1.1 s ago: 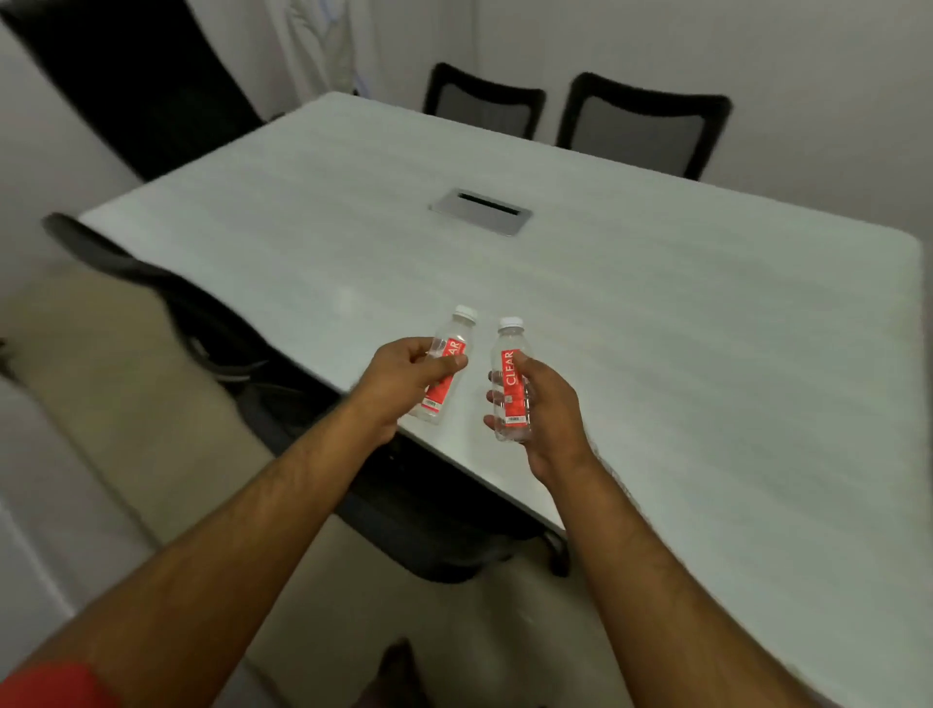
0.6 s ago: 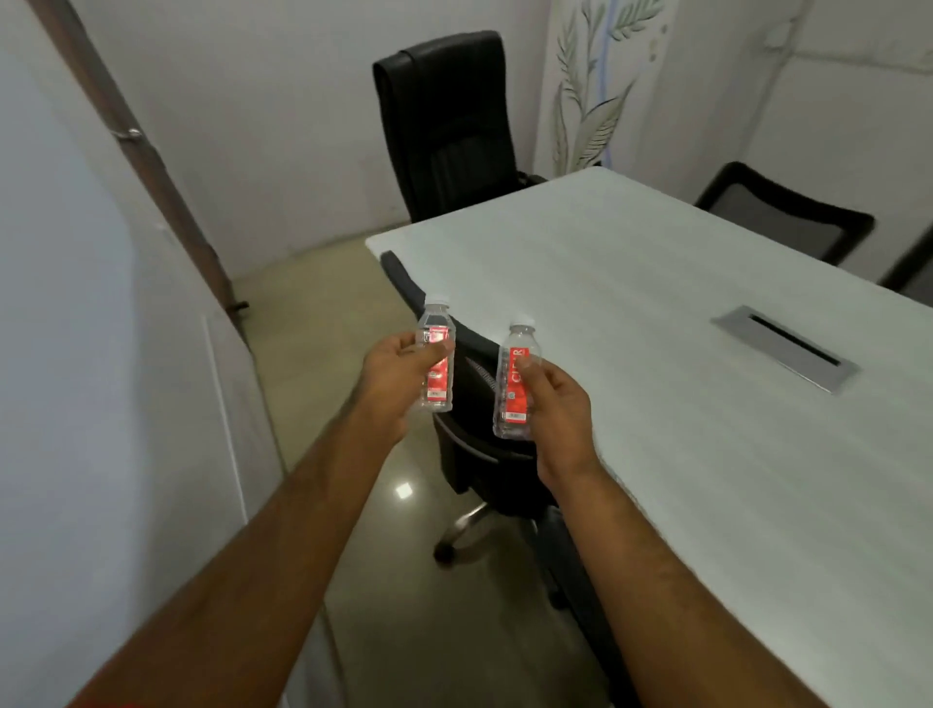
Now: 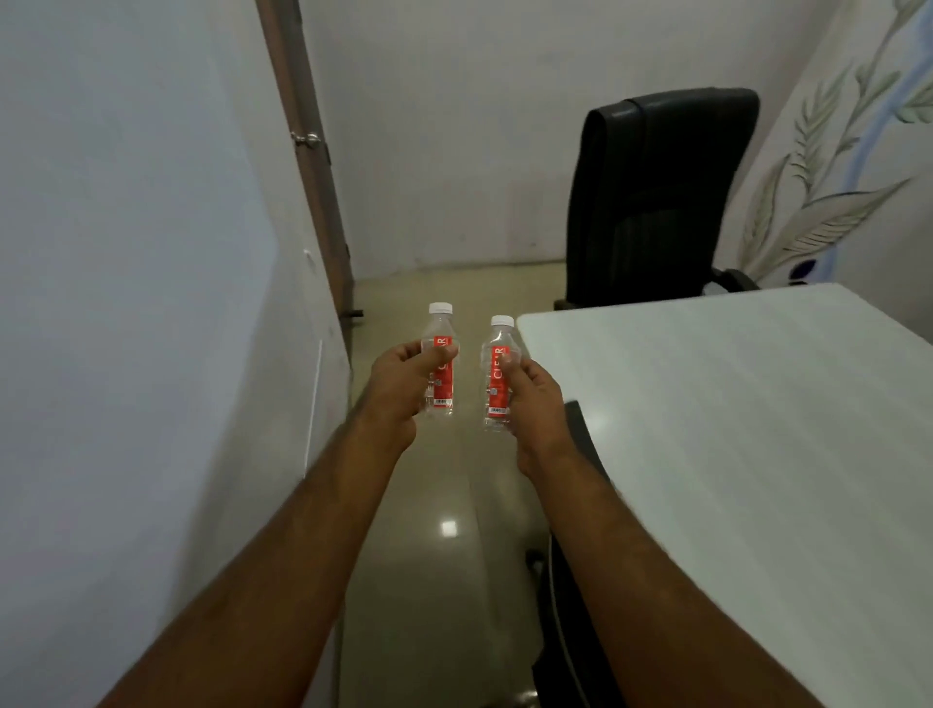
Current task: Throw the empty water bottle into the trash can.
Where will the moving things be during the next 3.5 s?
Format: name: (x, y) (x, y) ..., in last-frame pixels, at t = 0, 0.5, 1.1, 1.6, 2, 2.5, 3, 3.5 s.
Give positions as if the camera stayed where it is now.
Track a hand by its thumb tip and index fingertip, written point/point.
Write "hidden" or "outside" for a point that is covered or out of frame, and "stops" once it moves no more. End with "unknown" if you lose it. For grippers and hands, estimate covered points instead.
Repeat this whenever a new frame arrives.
clear plastic bottle with red label: (439, 361) (411, 221) (471, 140) (531, 111) (593, 106) (656, 131) (682, 158) (679, 215)
clear plastic bottle with red label: (500, 374) (447, 235) (496, 147) (550, 121) (604, 115) (664, 140) (689, 164) (683, 221)
left hand: (448, 337)/(439, 337) (419, 212)/(416, 217) (477, 134)/(475, 137) (538, 101)/(533, 108) (600, 97)/(598, 104) (660, 125)/(659, 133) (687, 156)/(684, 157) (688, 211)/(680, 217)
right hand: (499, 352)/(489, 350) (449, 225)/(445, 231) (496, 141)/(497, 147) (553, 111)/(553, 116) (609, 106)/(607, 112) (669, 135)/(664, 141) (694, 161)/(691, 163) (691, 217)/(683, 223)

